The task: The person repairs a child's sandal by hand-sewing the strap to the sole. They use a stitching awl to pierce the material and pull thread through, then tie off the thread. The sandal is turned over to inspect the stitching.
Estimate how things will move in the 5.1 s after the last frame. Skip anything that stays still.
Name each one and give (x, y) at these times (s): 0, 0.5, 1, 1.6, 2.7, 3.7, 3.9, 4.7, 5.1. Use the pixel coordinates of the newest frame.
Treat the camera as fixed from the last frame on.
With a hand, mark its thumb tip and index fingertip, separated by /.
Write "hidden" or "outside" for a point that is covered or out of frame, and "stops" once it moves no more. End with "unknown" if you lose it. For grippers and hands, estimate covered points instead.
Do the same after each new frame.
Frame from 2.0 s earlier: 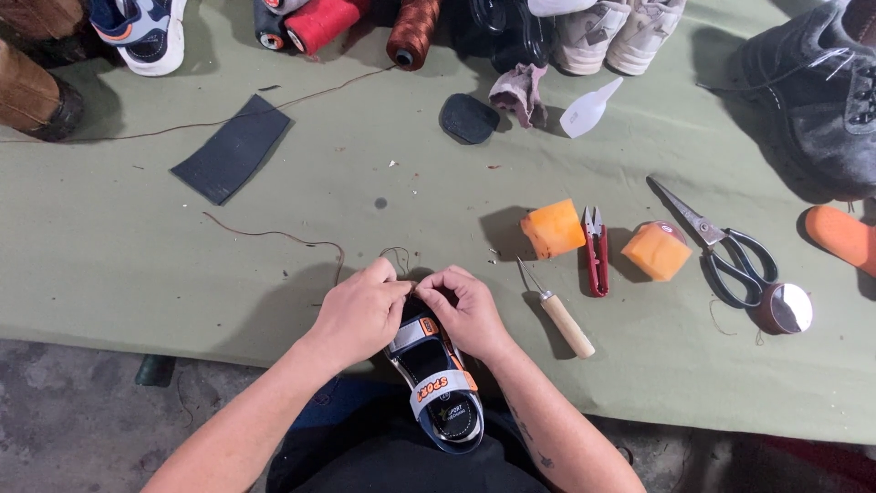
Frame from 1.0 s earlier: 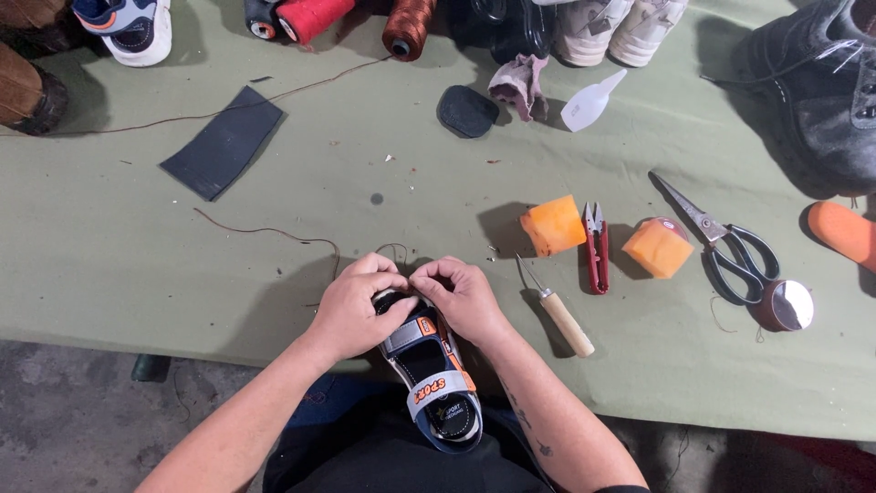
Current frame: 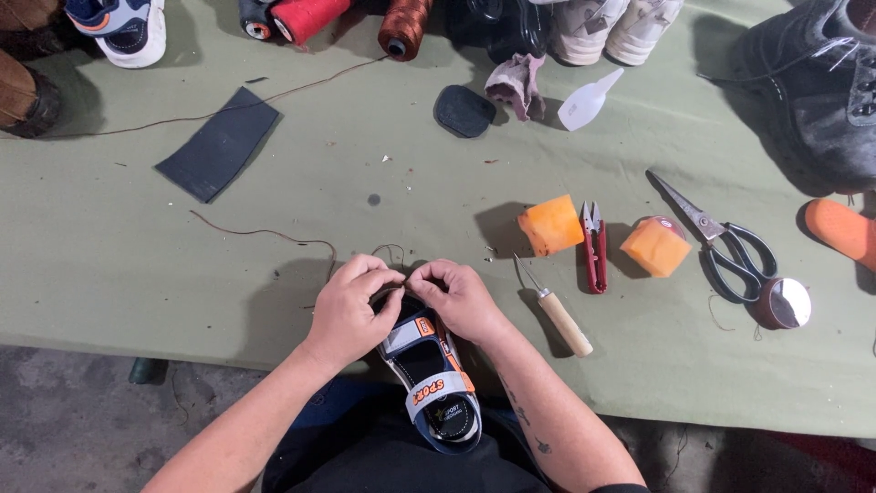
left hand: (396, 291)/(400, 282) (399, 292)/(402, 288) (393, 287)/(399, 285) (376, 280)/(391, 266) (395, 307)/(396, 291) (389, 296)/(393, 294) stops
right hand: (411, 283)/(410, 288) (412, 278)/(408, 280) (415, 288)/(421, 277) (413, 291)/(410, 278) (410, 294)/(408, 289) (404, 300)/(404, 296) (406, 298)/(402, 292) (414, 297)/(404, 294) (406, 297)/(400, 297)

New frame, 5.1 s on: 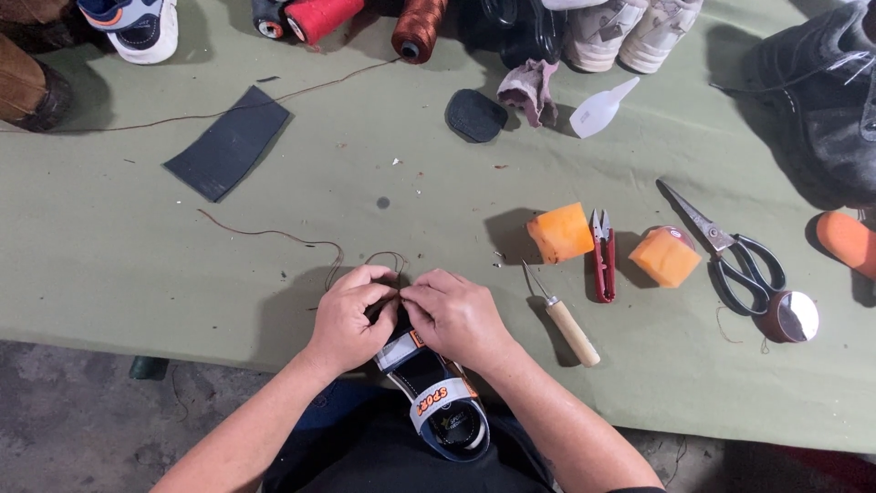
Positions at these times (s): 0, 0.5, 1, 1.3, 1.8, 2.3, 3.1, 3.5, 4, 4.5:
navy and orange child's sandal: (433, 385) (433, 383) (433, 383) (434, 382) (434, 384) (432, 387) (426, 384) (430, 379) (430, 366) (417, 372)
left hand: (396, 300)/(399, 300) (396, 299)/(397, 301) (397, 299)/(398, 301) (397, 300)/(400, 302) (397, 301)/(398, 304) (396, 304)/(399, 306) (376, 316)/(380, 308) (379, 295)/(398, 312) (399, 274)/(416, 297) (389, 249)/(387, 286)
right hand: (411, 299)/(405, 299) (409, 299)/(408, 299) (427, 308)/(424, 310) (430, 302)/(433, 302) (424, 306)/(417, 290) (437, 321)/(423, 304) (440, 328)/(444, 294) (416, 367)/(420, 317) (434, 367)/(437, 299) (418, 377)/(415, 315)

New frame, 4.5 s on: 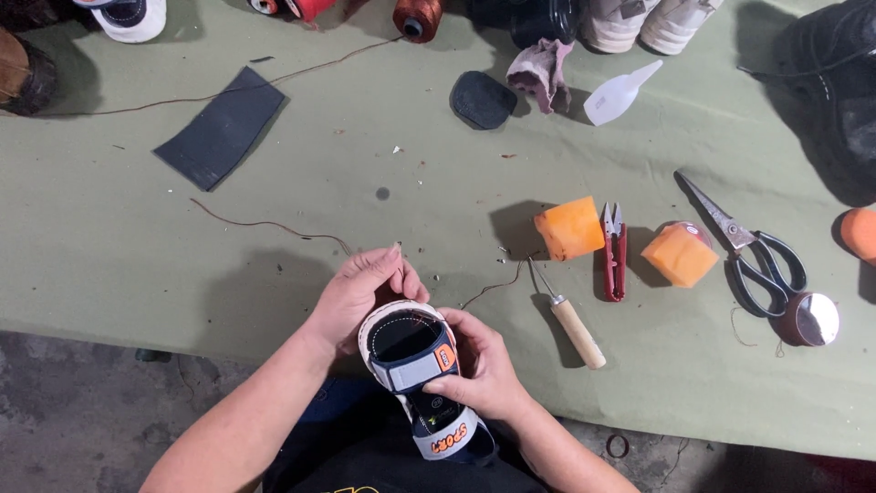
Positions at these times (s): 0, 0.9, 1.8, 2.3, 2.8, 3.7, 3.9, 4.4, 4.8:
length of brown stitching thread: (339, 242) (350, 244) (359, 249) (355, 248) (360, 250) stops
left hand: (398, 251)/(395, 290) (411, 296)/(434, 288) (411, 283)/(430, 311) (415, 281)/(421, 290) (417, 281)/(417, 288) (418, 286)/(415, 302) (417, 284)/(422, 294) (413, 281)/(405, 306) (433, 287)/(447, 305)
right hand: (427, 386)/(424, 318) (428, 394)/(427, 318) (432, 388)/(434, 310) (420, 374)/(444, 307) (467, 358)/(489, 392) (467, 360)/(465, 368) (462, 360)/(449, 376) (476, 358)/(470, 379) (467, 382)/(466, 400)

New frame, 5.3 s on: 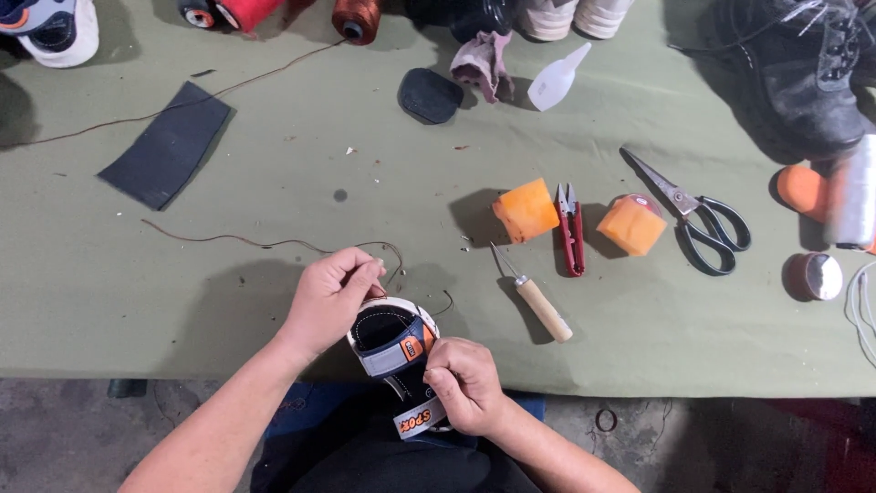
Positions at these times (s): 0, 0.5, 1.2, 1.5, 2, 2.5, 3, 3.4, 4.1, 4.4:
navy and orange child's sandal: (404, 367) (404, 362) (403, 365) (404, 361) (413, 368) (419, 372) (413, 357) (416, 341) stops
length of brown stitching thread: (324, 252) (348, 247) (325, 250) (326, 248) (216, 260) (245, 297) (247, 287) (252, 275) stops
left hand: (376, 265)/(382, 280) (362, 261)/(359, 278) (390, 272)/(392, 292) (375, 260)/(378, 277) outside (377, 329)/(372, 313) (385, 310)/(388, 307) stops
right hand: (431, 367)/(432, 385) (436, 362)/(436, 377) (421, 368)/(430, 386) (423, 362)/(435, 382) (438, 349)/(439, 369) (435, 343)/(437, 360) (425, 325)/(433, 341) (437, 316)/(443, 334) (439, 320)/(446, 336) (440, 322)/(446, 338)

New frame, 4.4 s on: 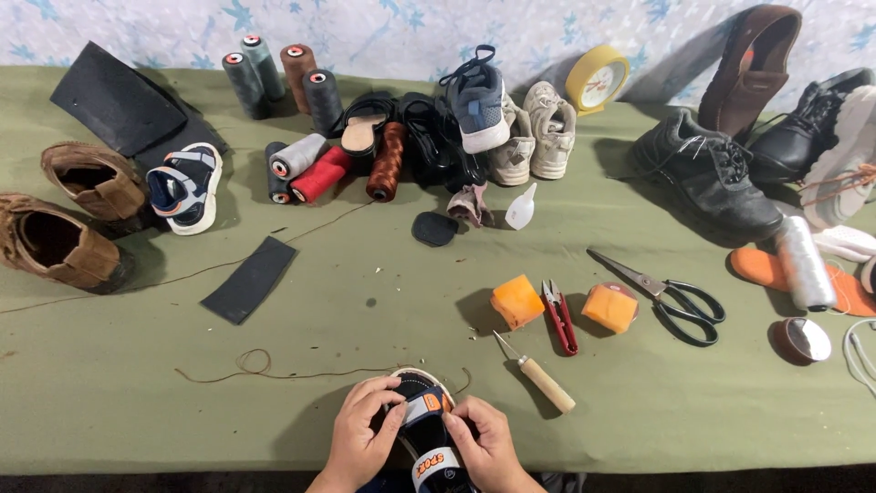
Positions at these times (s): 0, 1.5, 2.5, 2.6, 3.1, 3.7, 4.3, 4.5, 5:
navy and orange child's sandal: (430, 438) (420, 359) (420, 363) (422, 366) (433, 379) (417, 380) (417, 399) (416, 397) (437, 393)
wooden-handled stitching awl: (539, 377) (539, 377) (546, 386) (541, 387) (447, 389) (472, 384) (477, 402) (475, 402) (428, 416)
length of brown stitching thread: (298, 377) (260, 386) stops
left hand: (400, 405)/(403, 403) (374, 366)/(367, 342) (363, 364)/(363, 347) (368, 366)/(369, 349) (379, 394)/(382, 360) (359, 376)/(368, 354) (377, 382)/(375, 359) (374, 377)/(371, 353) (394, 387)/(388, 361)
right hand: (449, 415)/(457, 431) (626, 362)/(622, 365) (549, 394)/(547, 372) (544, 397)/(540, 372) (454, 405)/(448, 371) (446, 429)/(463, 360) (448, 438)/(463, 387) (455, 432)/(465, 386) (435, 435)/(425, 395)

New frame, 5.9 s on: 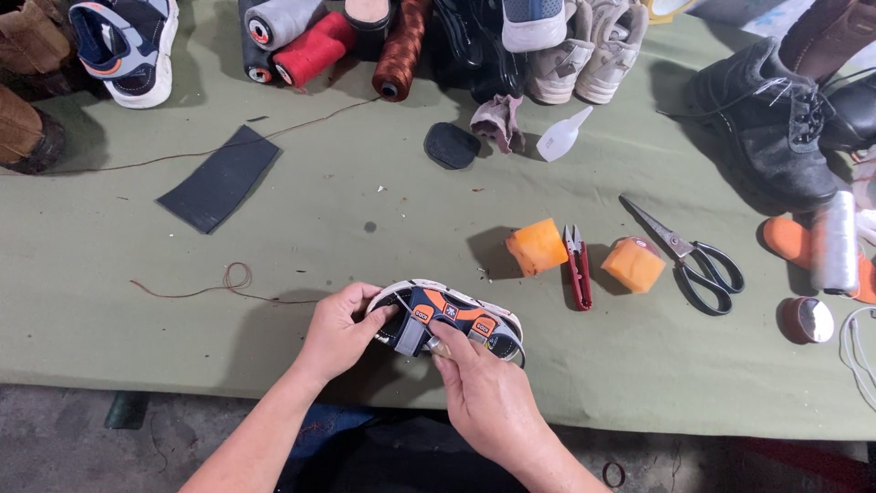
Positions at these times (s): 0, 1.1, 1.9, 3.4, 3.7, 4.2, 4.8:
navy and orange child's sandal: (443, 322) (446, 321) (453, 317) (451, 324) (448, 323) (449, 320) (450, 302)
wooden-handled stitching awl: (438, 348) (439, 343) (442, 335) (441, 353) (436, 351) (435, 346) (444, 331)
length of brown stitching thread: (242, 292) (242, 292) (242, 292) (270, 280) (270, 283) (280, 258) (284, 265)
left hand: (391, 308)/(393, 303) (393, 306)/(394, 303) (394, 319)/(388, 318) (374, 293)/(370, 336) (374, 290)/(380, 289) (405, 277)/(401, 288) (391, 288)/(385, 272)
right hand: (442, 361)/(436, 326) (440, 354)/(433, 329) (445, 343)/(433, 323) (449, 361)/(433, 337) (442, 359)/(426, 336) (442, 355)/(426, 332) (451, 332)/(436, 313)

